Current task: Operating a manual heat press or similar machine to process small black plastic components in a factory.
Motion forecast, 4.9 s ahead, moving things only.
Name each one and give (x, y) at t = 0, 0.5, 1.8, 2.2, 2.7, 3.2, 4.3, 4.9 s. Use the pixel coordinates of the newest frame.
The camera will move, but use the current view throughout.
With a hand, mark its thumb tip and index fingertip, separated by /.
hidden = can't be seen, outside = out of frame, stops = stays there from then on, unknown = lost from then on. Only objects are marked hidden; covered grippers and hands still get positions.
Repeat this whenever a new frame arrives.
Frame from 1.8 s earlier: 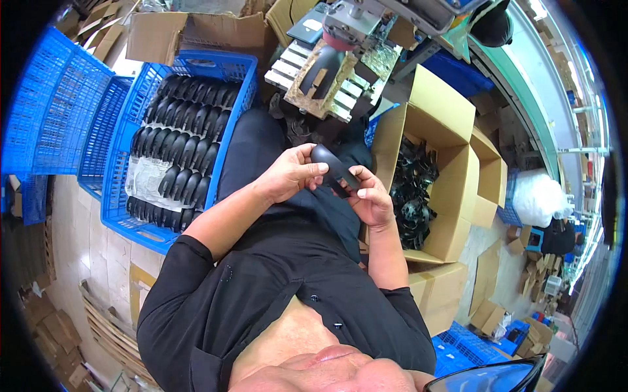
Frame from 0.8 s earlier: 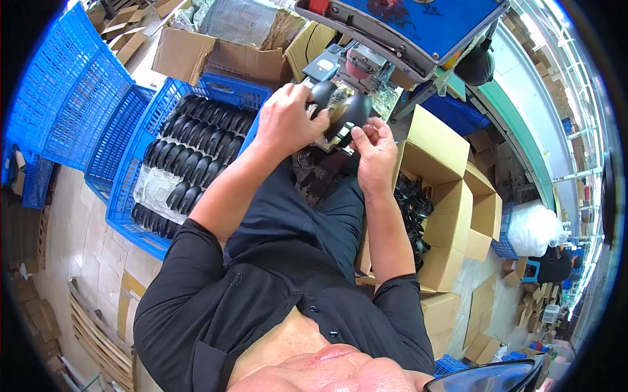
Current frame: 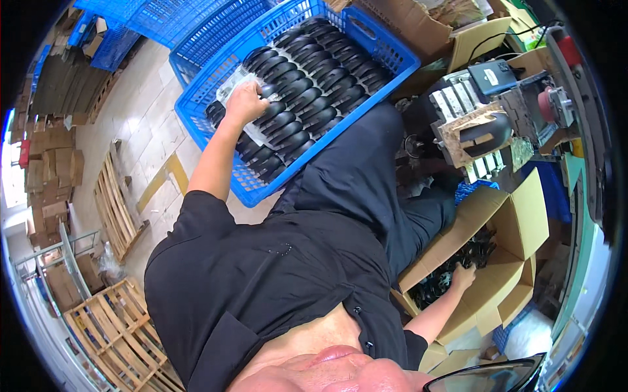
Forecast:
black plastic mouse shell: (487, 133) (487, 133) (487, 133) (487, 133) (487, 133) (495, 131) (252, 81) (253, 93)
black plastic mouse shell: hidden hidden (421, 238) (424, 231) (433, 216) (484, 207) (491, 136) (491, 136)
left hand: (264, 100)/(258, 93) (260, 105)/(259, 100) (428, 234)/(437, 217) (430, 219)/(429, 221) (431, 205)/(433, 196) (481, 157)/(486, 126) (256, 91)/(246, 84) (251, 101)/(247, 92)
right hand: (458, 264)/(473, 263) (440, 270)/(451, 269) (427, 258)/(432, 241) (423, 243)/(428, 229) (431, 232)/(440, 218) (485, 224)/(498, 214) (488, 228)/(498, 225) (437, 259)/(443, 256)

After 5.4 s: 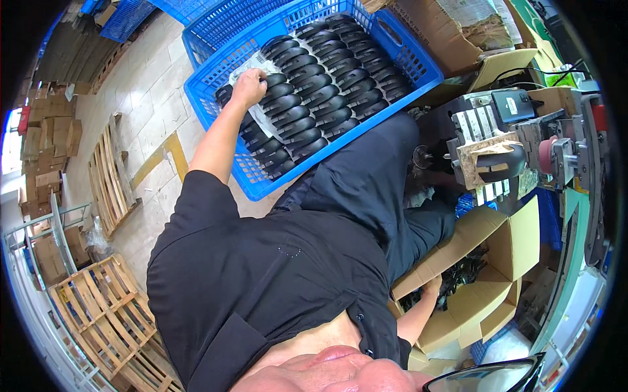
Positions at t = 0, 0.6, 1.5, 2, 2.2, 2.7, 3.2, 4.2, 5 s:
black plastic mouse shell: (500, 163) (500, 163) (491, 128) (354, 82) (320, 80) (257, 60) (263, 73) stops
black plastic mouse shell: hidden hidden (505, 179) (505, 162) stops
black plastic mouse shell: hidden hidden hidden hidden hidden hidden hidden (437, 291) (447, 244)
left hand: (265, 82)/(263, 77) (373, 127)/(373, 121) (497, 157)/(489, 135) (348, 95)/(334, 84) (324, 89)/(312, 86) (260, 69)/(250, 63) (260, 80)/(257, 70) (387, 154)/(387, 151) (426, 242)/(443, 242)
right hand: (428, 264)/(430, 261) (440, 287)/(442, 289) (502, 193)/(511, 186) (491, 180)/(516, 171) (494, 167)/(511, 149) (491, 228)/(508, 230) (429, 267)/(432, 267) (431, 292)/(431, 290) (449, 246)/(453, 239)

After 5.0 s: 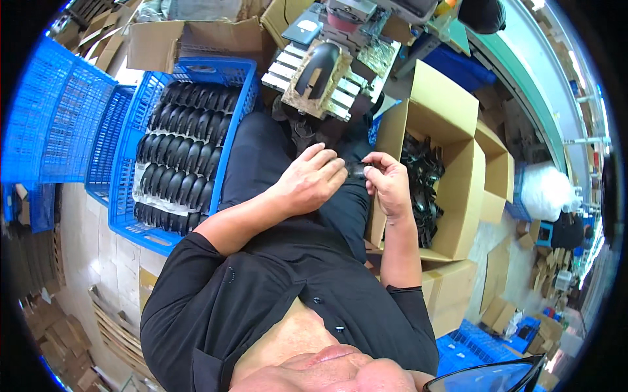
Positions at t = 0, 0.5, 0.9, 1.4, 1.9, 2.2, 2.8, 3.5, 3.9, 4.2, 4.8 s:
black plastic mouse shell: (319, 70) (319, 70) (302, 51) (197, 138) (141, 172) (144, 172) hidden hidden hidden hidden hidden
black plastic mouse shell: (353, 170) (353, 125) (337, 78) (318, 71) (318, 71) (318, 71) (318, 71) (318, 71) (318, 71) (318, 71) (271, 55)
black plastic mouse shell: hidden hidden hidden hidden hidden hidden hidden (396, 161) (341, 131) (360, 110) (319, 68)
left hand: (336, 184)/(347, 171) (338, 110)/(325, 92) (317, 67)/(292, 58) (201, 149)/(189, 144) (144, 178)/(137, 174) (146, 180)/(140, 174) (150, 174)/(148, 174) (303, 174)/(306, 147) (338, 154)/(331, 148) (343, 120)/(329, 107) (284, 66)/(260, 65)
right hand: (364, 169)/(363, 160) (360, 135)/(364, 119) (344, 81)/(355, 67) (389, 121)/(401, 110) (389, 205)/(391, 202) (390, 204)/(391, 201) (399, 202)/(397, 200) (410, 165)/(404, 160) (357, 146)/(356, 131) (364, 125)/(366, 116) (332, 68)/(342, 60)

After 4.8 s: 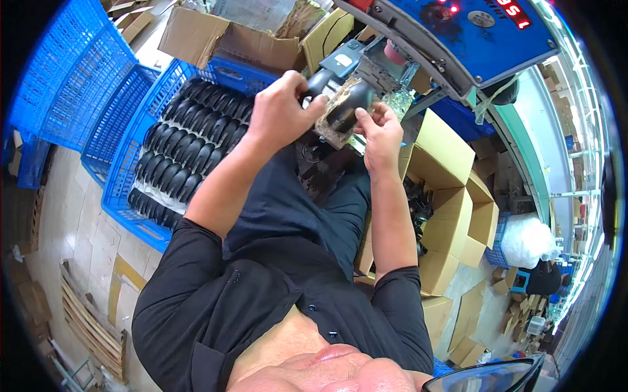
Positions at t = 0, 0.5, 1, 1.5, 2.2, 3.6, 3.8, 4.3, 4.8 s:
black plastic mouse shell: (317, 84) (181, 175) (205, 229) stops
black plastic mouse shell: (351, 106) (351, 110) (351, 110) (351, 110) (351, 110) (242, 125) (193, 174) (199, 226) (198, 224)
black plastic mouse shell: hidden hidden hidden hidden (355, 208) (350, 108) stops
left hand: (324, 97)/(302, 89) (186, 183)/(176, 183) (206, 239)/(199, 231) (200, 226)/(192, 220) (325, 216)/(346, 205) (251, 138)/(233, 133) (195, 193)/(182, 188) (195, 238)/(192, 229) (197, 216)/(188, 213)
right hand: (361, 108)/(369, 102) (403, 183)/(413, 174) (391, 236)/(401, 234) (401, 248)/(410, 239) (358, 217)/(356, 205) (375, 126)/(386, 118) (399, 192)/(407, 186) (380, 236)/(384, 233) (396, 248)/(396, 242)

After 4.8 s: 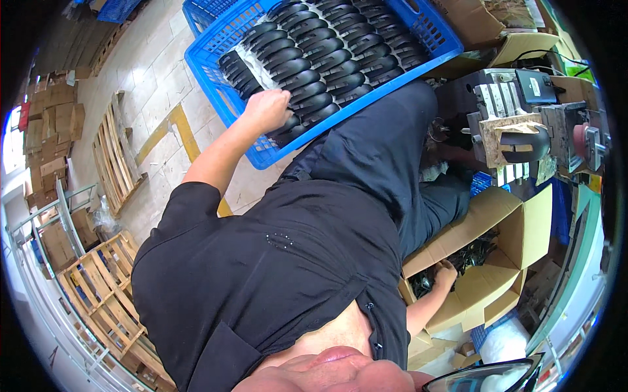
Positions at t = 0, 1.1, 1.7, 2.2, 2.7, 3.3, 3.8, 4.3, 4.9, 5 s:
black plastic mouse shell: (525, 144) (535, 146) (354, 54) (269, 113) (273, 113) (271, 115) hidden hidden hidden hidden
black plastic mouse shell: hidden (524, 194) (524, 140) (524, 140) (524, 140) (524, 140) (524, 140) (524, 140) (524, 140) (534, 139)
black plastic mouse shell: hidden hidden hidden hidden hidden (449, 267) (452, 280) (435, 204) (497, 199) (508, 200)
left hand: (289, 114)/(281, 106) (525, 161)/(527, 134) (349, 70)/(331, 57) (257, 122)/(257, 112) (272, 106)/(261, 100) (301, 72)/(287, 68) (334, 79)/(322, 70) (420, 221)/(446, 201) (524, 174)/(532, 139) (530, 161)/(533, 129)
right hand: (437, 263)/(440, 257) (520, 206)/(530, 202) (519, 181)/(531, 177) (454, 247)/(465, 250) (442, 246)/(446, 249) (445, 266)/(448, 265) (456, 284)/(458, 283) (426, 211)/(423, 204) (491, 209)/(496, 201) (503, 207)/(507, 201)

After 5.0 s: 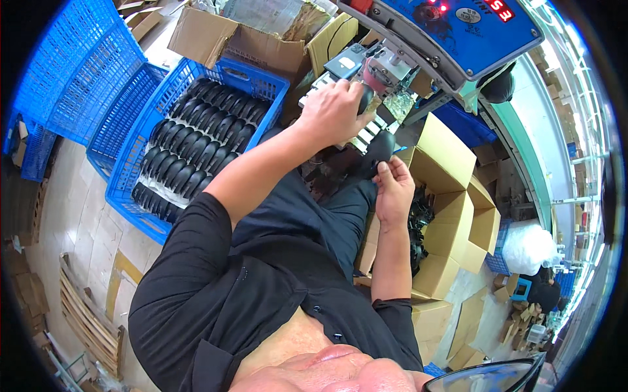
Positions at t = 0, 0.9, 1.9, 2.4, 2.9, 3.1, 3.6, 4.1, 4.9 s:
black plastic mouse shell: (363, 98) (186, 176) (184, 208) hidden hidden hidden hidden hidden hidden
black plastic mouse shell: (376, 154) (351, 108) (351, 108) (351, 108) (351, 108) (351, 108) (351, 108) (351, 108) (271, 106)
black plastic mouse shell: hidden hidden hidden (437, 225) (385, 190) (366, 178) (371, 199) (362, 190) (347, 107)
black plastic mouse shell: hidden hidden hidden hidden (381, 204) (371, 198) (396, 218) hidden hidden
left hand: (369, 115)/(354, 93) (190, 185)/(178, 181) (180, 216)/(178, 210) (238, 176)/(231, 168) (340, 210)/(361, 196) (343, 205)/(362, 193) (361, 212)/(366, 195) (364, 199)/(363, 179) (275, 120)/(258, 119)
right hand: (383, 163)/(385, 156) (398, 177)/(409, 169) (401, 231)/(405, 230) (435, 233)/(436, 225) (391, 205)/(390, 194) (369, 204)/(367, 195) (407, 227)/(408, 224) (369, 204)/(373, 195) (357, 102)/(369, 97)

